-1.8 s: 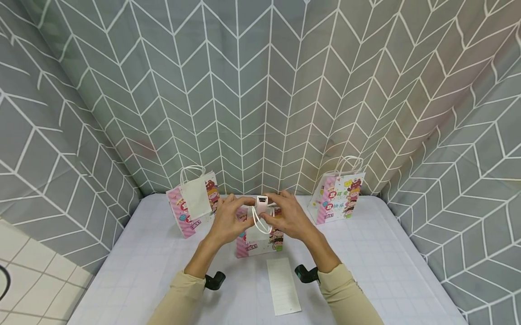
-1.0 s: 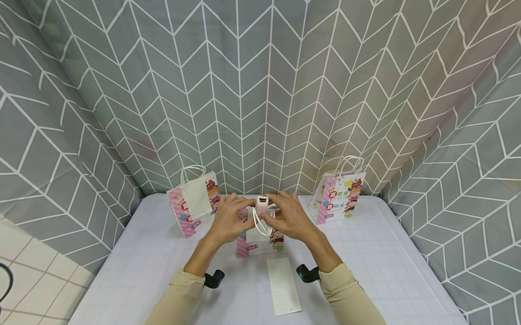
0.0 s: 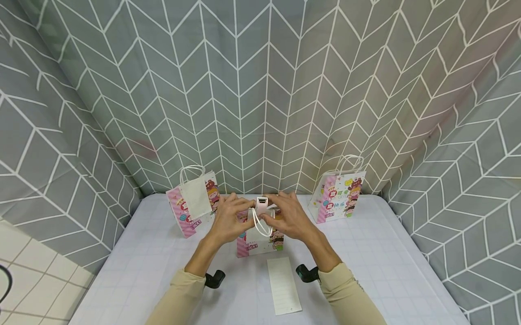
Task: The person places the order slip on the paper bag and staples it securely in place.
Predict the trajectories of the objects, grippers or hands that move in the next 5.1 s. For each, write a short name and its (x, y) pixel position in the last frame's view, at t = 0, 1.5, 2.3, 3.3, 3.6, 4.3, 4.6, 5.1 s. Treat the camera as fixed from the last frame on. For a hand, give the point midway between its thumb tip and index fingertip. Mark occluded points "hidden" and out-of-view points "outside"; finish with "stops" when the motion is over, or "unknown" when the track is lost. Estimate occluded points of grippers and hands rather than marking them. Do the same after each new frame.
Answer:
small pink stapler: (262, 205) (261, 206) (262, 204) (275, 195) (280, 195) (293, 201) (297, 206) (306, 215)
left hand: (257, 213) (256, 214) (255, 211) (244, 211) (242, 215) (238, 228) (236, 231) (233, 232)
right hand: (258, 209) (258, 210) (259, 209) (271, 199) (278, 198) (291, 203) (296, 209) (303, 218)

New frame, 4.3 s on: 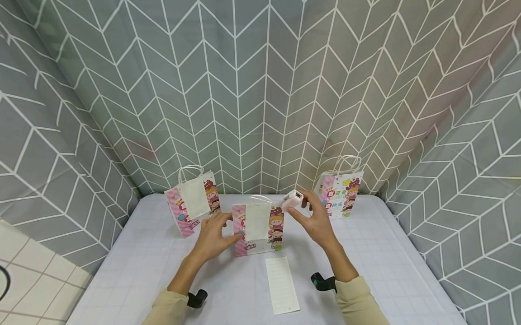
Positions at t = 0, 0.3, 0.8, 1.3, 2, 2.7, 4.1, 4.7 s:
small pink stapler: (291, 201) (296, 206) (304, 215) (319, 226) (329, 239) (335, 250) (344, 252) (344, 251)
pink cartoon paper bag with slip: (258, 229) (258, 229) (256, 227) (251, 220) (244, 215) (239, 212) stops
left hand: (236, 228) (234, 231) (232, 232) (227, 228) (221, 223) (217, 221) stops
right hand: (290, 203) (294, 209) (302, 218) (316, 229) (328, 241) (334, 251) (348, 249) (349, 248)

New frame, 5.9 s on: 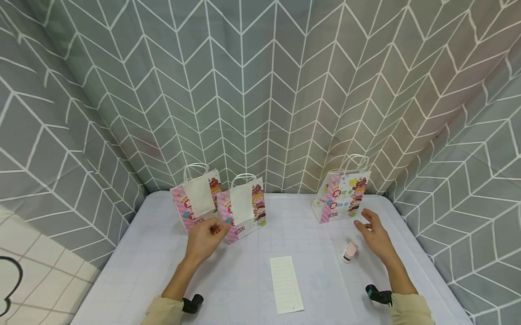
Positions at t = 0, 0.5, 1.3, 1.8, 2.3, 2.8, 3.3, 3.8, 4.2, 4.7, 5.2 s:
pink cartoon paper bag: (342, 196) (342, 196) (342, 196) (342, 196) (342, 196) (336, 197) (335, 199) (334, 200) (333, 200) (329, 203) (322, 207)
white order slip: (286, 284) (286, 284) (286, 284) (286, 284) (286, 285) (286, 286) (284, 286) (280, 275) (276, 270) (273, 266) (270, 261)
left hand: (222, 232) (241, 243) (253, 250) (272, 268) (276, 274) (275, 275) (274, 271) (268, 259) (263, 255) (261, 252) (259, 247)
right hand: (361, 216) (360, 211) (357, 209) (356, 209) (357, 208) (356, 208) (355, 210) (354, 212) (352, 213) (347, 216) (341, 220)

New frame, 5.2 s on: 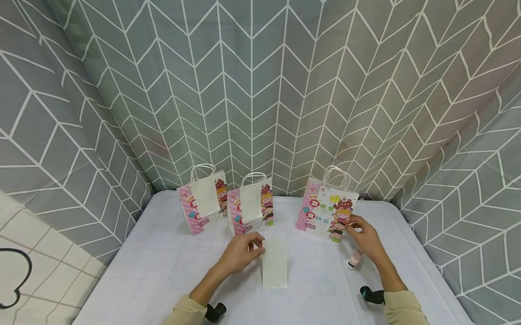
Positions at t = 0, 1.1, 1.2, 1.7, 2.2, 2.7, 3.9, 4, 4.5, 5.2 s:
pink cartoon paper bag: (327, 211) (308, 224) (306, 225) (299, 229) (293, 232) (289, 236) (281, 242) stops
white order slip: (274, 264) (275, 257) (275, 257) (275, 254) (279, 243) (281, 239) stops
left hand: (263, 250) (265, 244) (265, 244) (265, 241) (268, 238) (268, 234) (266, 228) (265, 227) (267, 221) (267, 222)
right hand: (347, 225) (329, 237) (328, 238) (321, 240) (315, 243) (310, 245) (305, 252) stops

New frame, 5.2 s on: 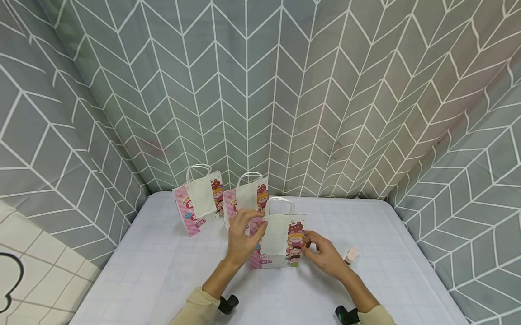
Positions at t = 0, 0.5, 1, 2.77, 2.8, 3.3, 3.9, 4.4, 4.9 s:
small pink stapler: (352, 256) (352, 256) hidden (349, 256) (349, 256) (349, 256) (344, 253) (336, 241) (326, 217)
right hand: (301, 251) (308, 247) (327, 241) (350, 251) (350, 251) (348, 251) (342, 250) (332, 238) (322, 215)

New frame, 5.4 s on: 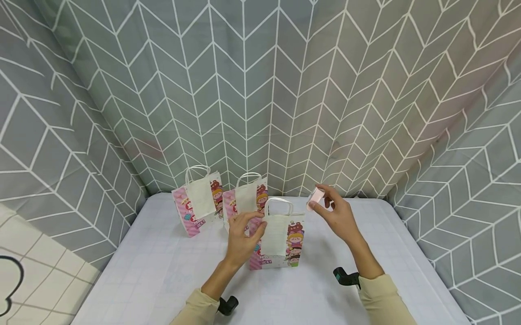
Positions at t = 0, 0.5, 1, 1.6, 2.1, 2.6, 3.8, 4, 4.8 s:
small pink stapler: (315, 198) (296, 193) (283, 202) (277, 208) (275, 211) stops
right hand: (313, 196) (293, 193) (280, 201) (274, 209) (271, 211) stops

